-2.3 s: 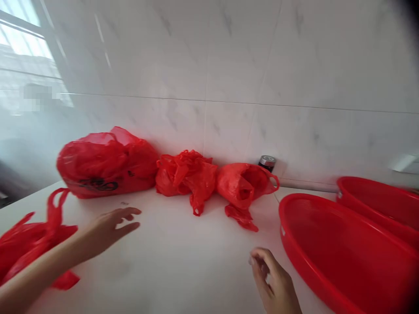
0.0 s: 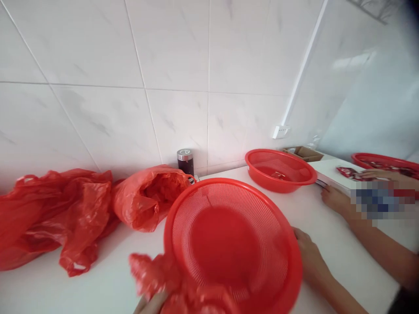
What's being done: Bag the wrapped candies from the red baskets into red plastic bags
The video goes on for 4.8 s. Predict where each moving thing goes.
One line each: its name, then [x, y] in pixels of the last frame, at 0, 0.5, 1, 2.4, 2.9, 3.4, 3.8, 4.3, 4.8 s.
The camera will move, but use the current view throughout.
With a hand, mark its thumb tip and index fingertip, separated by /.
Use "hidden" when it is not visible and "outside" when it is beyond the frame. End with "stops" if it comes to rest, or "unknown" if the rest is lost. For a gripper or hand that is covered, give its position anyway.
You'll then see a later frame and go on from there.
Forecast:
handful of wrapped candies: [234, 216] [235, 309] hidden outside [175, 312] outside outside outside outside
right hand: [282, 244]/[278, 236] [229, 308]/[228, 292] outside outside outside/[170, 291] [179, 309]/[184, 290] outside [166, 260]/[159, 259] outside

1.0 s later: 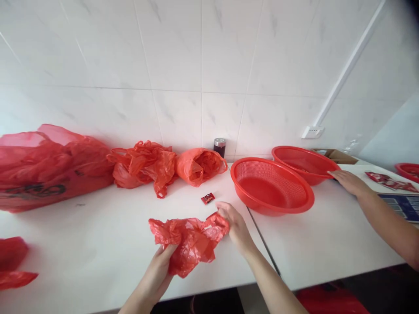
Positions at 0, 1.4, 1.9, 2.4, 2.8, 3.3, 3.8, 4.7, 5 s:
red plastic bag: [190, 240] [188, 248] [186, 248] [185, 247] [182, 242] [180, 236] [172, 239] [180, 195] [188, 201]
handful of wrapped candies: hidden [221, 212] [215, 221] [237, 204] [188, 233] [191, 231] [191, 231] hidden hidden
left hand: [182, 236]/[186, 236] [170, 252]/[168, 234] unknown
right hand: [217, 213]/[212, 207] [220, 223]/[214, 222] [211, 238]/[211, 214] [228, 198]/[229, 197] [183, 245]/[184, 229] [208, 200]/[204, 199] [197, 220]/[192, 208] [232, 152]/[235, 159] [223, 156]/[228, 159]

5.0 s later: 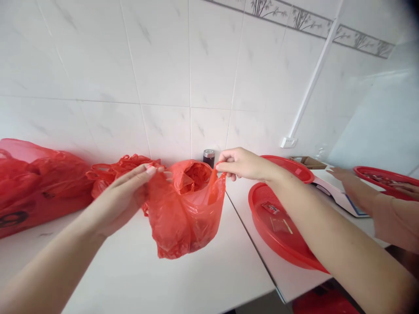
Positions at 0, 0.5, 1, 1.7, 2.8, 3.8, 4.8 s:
red plastic bag: [185, 218] [173, 247] [169, 247] [187, 250] [175, 257] [175, 262] [20, 299]
right hand: [217, 170]/[221, 173] [187, 197]/[184, 192] [185, 205]/[187, 205] [188, 212]/[180, 209] [193, 234]/[187, 234] [206, 222]/[205, 230] [201, 228]/[202, 232]

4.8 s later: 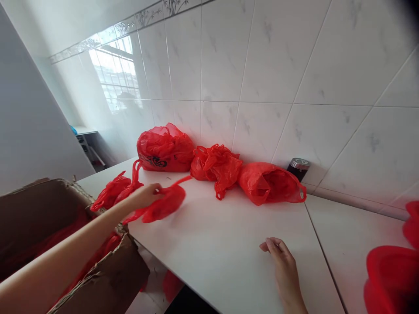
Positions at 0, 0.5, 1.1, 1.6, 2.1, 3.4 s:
red plastic bag: [162, 203] [144, 190] hidden hidden hidden hidden
red plastic bag: hidden hidden [280, 184] [304, 245] [303, 262] [295, 266]
left hand: [164, 195]/[163, 194] [216, 198]/[218, 192] [262, 191]/[269, 175] [290, 214]/[289, 203] [304, 261]/[292, 244] [264, 226]/[265, 222]
right hand: [268, 241]/[267, 245] [282, 198]/[279, 196] [277, 195]/[279, 194] [340, 229]/[334, 231] [352, 264]/[338, 264] outside/[356, 312]

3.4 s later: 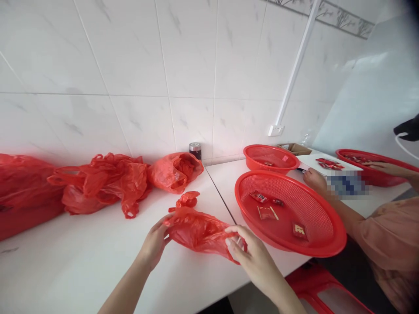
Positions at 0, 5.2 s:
right hand: [231, 236]/[228, 231] [144, 197]/[126, 203]

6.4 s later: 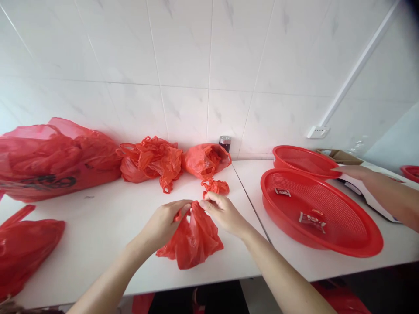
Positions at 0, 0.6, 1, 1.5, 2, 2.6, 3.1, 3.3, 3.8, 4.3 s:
red plastic bag: [192, 238] [193, 230] [193, 221] [193, 221] [140, 229] [67, 235] stops
red plastic bag: [216, 187] [216, 187] [216, 187] [216, 187] [216, 187] [211, 194] [211, 203] [203, 211] [190, 197] [189, 197]
left hand: [181, 208]/[189, 213] [183, 208]/[184, 215] [182, 206]/[180, 210] [168, 212]/[169, 216] [152, 215]/[155, 212] [161, 209]/[162, 200] [182, 201]/[186, 203] [179, 205]/[182, 205] [186, 201]/[187, 188] [167, 209]/[164, 201]
right hand: [205, 200]/[210, 209] [204, 210]/[208, 210] [210, 206]/[212, 207] [220, 201]/[220, 204] [226, 203]/[231, 198] [219, 193]/[217, 192] [238, 202]/[235, 204] [238, 203]/[236, 200] [214, 212]/[218, 205] unknown

